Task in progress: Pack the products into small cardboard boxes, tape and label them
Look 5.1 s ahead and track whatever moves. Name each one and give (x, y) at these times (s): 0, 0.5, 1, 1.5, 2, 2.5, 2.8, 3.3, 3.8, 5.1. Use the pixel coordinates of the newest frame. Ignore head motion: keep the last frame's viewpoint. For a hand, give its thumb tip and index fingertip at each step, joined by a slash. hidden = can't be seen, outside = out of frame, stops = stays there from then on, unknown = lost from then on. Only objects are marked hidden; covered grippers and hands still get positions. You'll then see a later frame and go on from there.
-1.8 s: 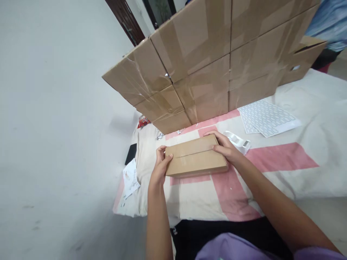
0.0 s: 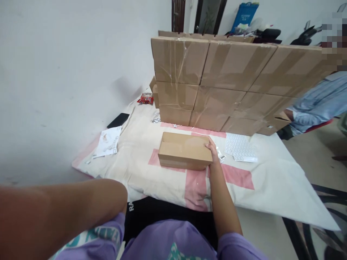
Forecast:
small cardboard box: (185, 150) (185, 151) (188, 151) (184, 147) (184, 142) (182, 139) (177, 138) stops
right hand: (204, 144)/(201, 138) (204, 144)/(202, 140) (207, 144)/(201, 140) (229, 145)/(225, 144) (234, 149)/(221, 154) (229, 148)/(221, 155) (229, 149)/(221, 155) (231, 149)/(223, 154) (228, 148)/(220, 155) (223, 157)/(230, 169)

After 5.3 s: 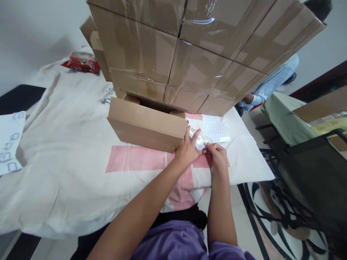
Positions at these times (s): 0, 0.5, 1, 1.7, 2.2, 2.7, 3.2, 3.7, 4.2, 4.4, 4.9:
small cardboard box: (148, 124) (148, 124) (148, 124) (148, 124) (148, 124) (148, 124) (148, 124) (148, 124) (148, 124) (154, 123) (156, 127)
piece of clear tape: hidden hidden hidden hidden hidden (211, 146) (204, 149) (202, 149) (178, 172) (150, 142) (151, 114)
left hand: (202, 150)/(199, 130) (204, 148)/(197, 129) (203, 148)/(196, 130) (203, 149)/(197, 131) (203, 151)/(196, 130) (203, 151)/(198, 130) (202, 151)/(202, 138) (204, 149)/(202, 151) (180, 171)/(180, 171) (152, 141)/(149, 144) (150, 117)/(144, 115)
right hand: (206, 143)/(212, 153) (207, 142)/(211, 152) (207, 145)/(212, 153) (207, 146)/(212, 153) (207, 150)/(211, 156) (211, 148)/(215, 142) (204, 152)/(204, 148) (201, 153)/(200, 149) (184, 131)/(200, 111) (171, 124)/(171, 107) (175, 128)/(170, 117)

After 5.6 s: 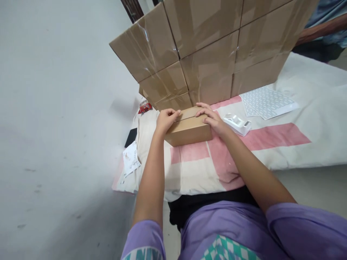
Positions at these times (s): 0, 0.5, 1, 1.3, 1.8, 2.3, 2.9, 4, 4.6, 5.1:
left hand: (181, 110)/(176, 118) (181, 110)/(181, 116) (179, 109)/(180, 114) (179, 111)/(181, 115) (174, 109)/(176, 116) (182, 115)/(182, 119) (167, 105)/(176, 117) (174, 118)/(170, 105) (177, 123)/(179, 108) (177, 122)/(180, 111)

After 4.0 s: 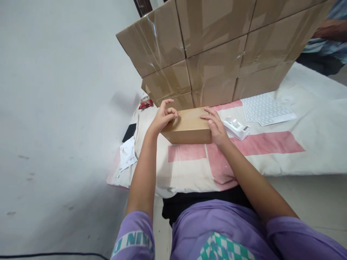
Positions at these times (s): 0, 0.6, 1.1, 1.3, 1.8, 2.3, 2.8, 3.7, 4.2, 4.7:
small cardboard box: (188, 126) (187, 125) (187, 125) (187, 125) (188, 124) (186, 128) (183, 128) (181, 134) (174, 133) (174, 133)
sheet of blue-bordered labels: (271, 110) (271, 110) (271, 110) (271, 110) (271, 110) (271, 110) (271, 110) (266, 107) (253, 101) hidden
piece of clear tape: (178, 118) (179, 119) (177, 118) (178, 120) (179, 117) (177, 118) (175, 121) (174, 125) stops
left hand: (176, 116)/(173, 103) (178, 122)/(181, 107) (178, 121)/(182, 110) (177, 122)/(182, 111) (177, 121)/(184, 112) (179, 115)/(178, 118) (177, 121)/(180, 114) (174, 112)/(179, 112) (197, 110)/(199, 104) (266, 102)/(275, 105)
right hand: (209, 120)/(200, 118) (209, 120)/(200, 118) (209, 120)/(200, 118) (209, 120)/(200, 118) (209, 120)/(200, 118) (209, 120)/(199, 119) (210, 119)/(200, 116) (257, 113)/(290, 100) (263, 99)/(272, 94) unknown

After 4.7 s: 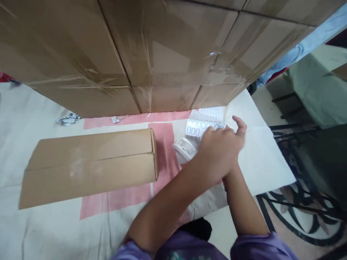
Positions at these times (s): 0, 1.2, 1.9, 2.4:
sheet of blue-bordered labels: hidden (226, 126) (223, 128) (218, 136)
left hand: (227, 140)/(233, 143) (218, 133)/(217, 138) (216, 134)/(216, 138) (223, 135)/(218, 138)

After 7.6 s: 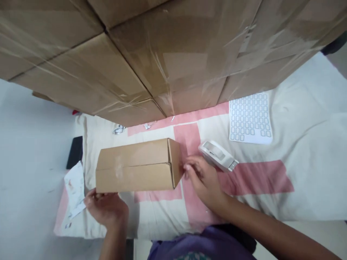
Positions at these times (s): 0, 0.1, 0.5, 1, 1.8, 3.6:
small label sticker: (185, 168) (183, 152) (177, 153) (178, 155) (180, 157) (180, 157)
right hand: (188, 166)/(185, 163) (186, 157)/(183, 154) (181, 156)/(177, 154) (179, 158)/(174, 159) (182, 154)/(178, 156) (183, 160)/(176, 160)

